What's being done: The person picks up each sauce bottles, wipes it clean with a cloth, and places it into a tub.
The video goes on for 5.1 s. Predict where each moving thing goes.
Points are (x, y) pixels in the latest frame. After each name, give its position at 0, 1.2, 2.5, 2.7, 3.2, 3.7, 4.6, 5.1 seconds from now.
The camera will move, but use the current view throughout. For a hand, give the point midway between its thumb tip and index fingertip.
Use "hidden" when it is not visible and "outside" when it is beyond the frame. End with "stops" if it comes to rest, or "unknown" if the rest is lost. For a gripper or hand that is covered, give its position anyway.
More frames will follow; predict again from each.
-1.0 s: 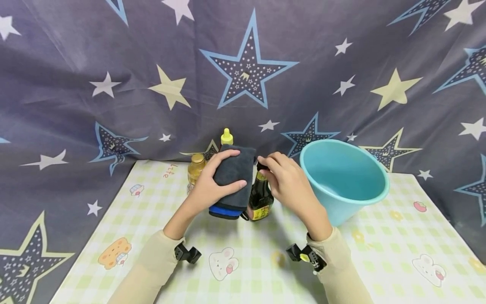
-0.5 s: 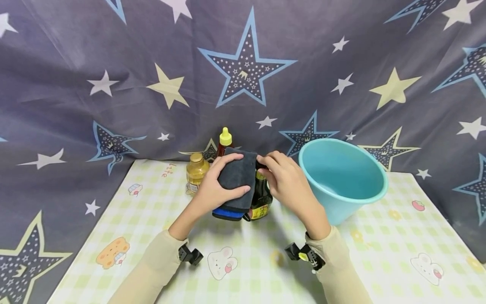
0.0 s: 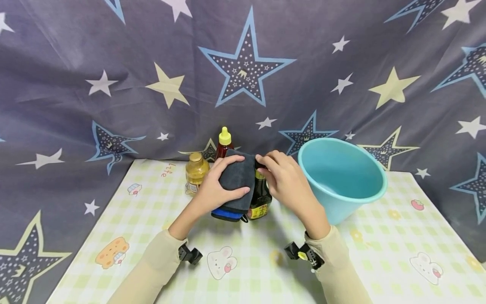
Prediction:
dark gray and blue cloth: (235, 186) (233, 187) (233, 187) (233, 187) (233, 188) (233, 188) (232, 191) (228, 196)
left hand: (241, 173) (241, 174) (241, 175) (241, 174) (241, 176) (241, 176) (241, 179) (238, 185)

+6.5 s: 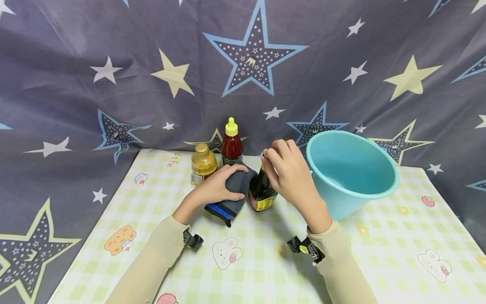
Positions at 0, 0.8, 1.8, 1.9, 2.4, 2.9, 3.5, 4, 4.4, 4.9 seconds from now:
dark gray and blue cloth: (230, 193) (228, 198) (237, 178) (237, 178) (240, 181) (238, 185) stops
left hand: (241, 183) (240, 187) (241, 163) (243, 164) (247, 168) (248, 172) (248, 173) (248, 174) (248, 175) (247, 178)

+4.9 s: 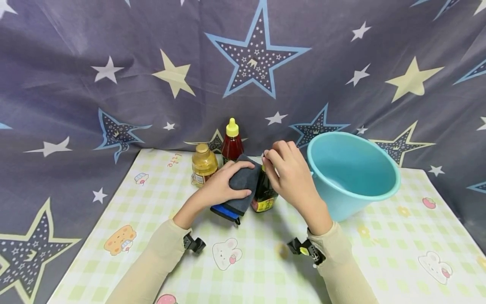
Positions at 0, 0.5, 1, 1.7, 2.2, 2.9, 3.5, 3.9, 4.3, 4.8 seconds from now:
dark gray and blue cloth: (237, 189) (235, 190) (233, 192) (232, 193) (231, 194) (230, 198) (228, 197) (228, 180) (235, 179) (238, 180)
left hand: (247, 179) (245, 180) (245, 180) (243, 181) (242, 181) (242, 188) (240, 187) (239, 171) (245, 168) (248, 170)

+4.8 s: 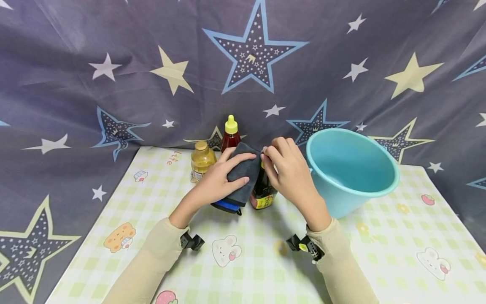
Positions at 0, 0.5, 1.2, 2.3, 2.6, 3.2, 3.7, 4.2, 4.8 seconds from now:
dark gray and blue cloth: (237, 177) (236, 182) (235, 182) (234, 183) (234, 183) (232, 185) (228, 195) (226, 192) (236, 176)
left hand: (247, 167) (246, 172) (246, 172) (245, 174) (244, 175) (242, 176) (239, 182) (236, 179) (242, 160)

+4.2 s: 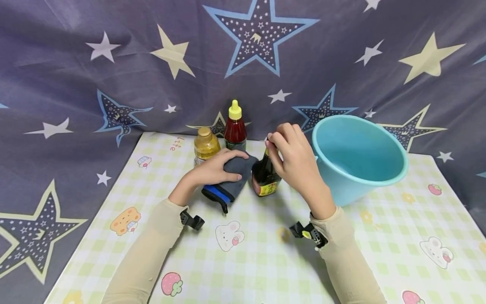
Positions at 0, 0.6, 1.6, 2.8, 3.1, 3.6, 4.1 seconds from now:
dark gray and blue cloth: (229, 180) (240, 164) (239, 174) (228, 176) (228, 175) stops
dark sauce bottle with yellow label: (265, 172) (267, 172) (266, 172) (265, 174) (265, 173) (263, 172) (278, 128)
left hand: (239, 167) (246, 148) (247, 162) (238, 167) (238, 165) (237, 163) (235, 162)
right hand: (263, 140) (260, 142) (259, 142) (261, 146) (261, 147) (260, 147) (287, 85)

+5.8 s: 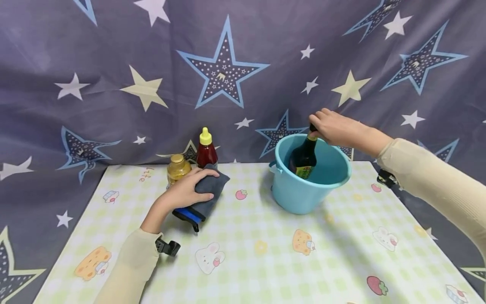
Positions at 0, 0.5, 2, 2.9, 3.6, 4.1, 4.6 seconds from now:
dark gray and blue cloth: (201, 196) (202, 197) (207, 203) (206, 200) (211, 205) (218, 209) (219, 211)
left hand: (211, 185) (212, 186) (216, 192) (217, 190) (220, 195) (227, 199) (228, 202)
right hand: (306, 134) (301, 140) (297, 144) (295, 142) (288, 130) (218, 118) (195, 137)

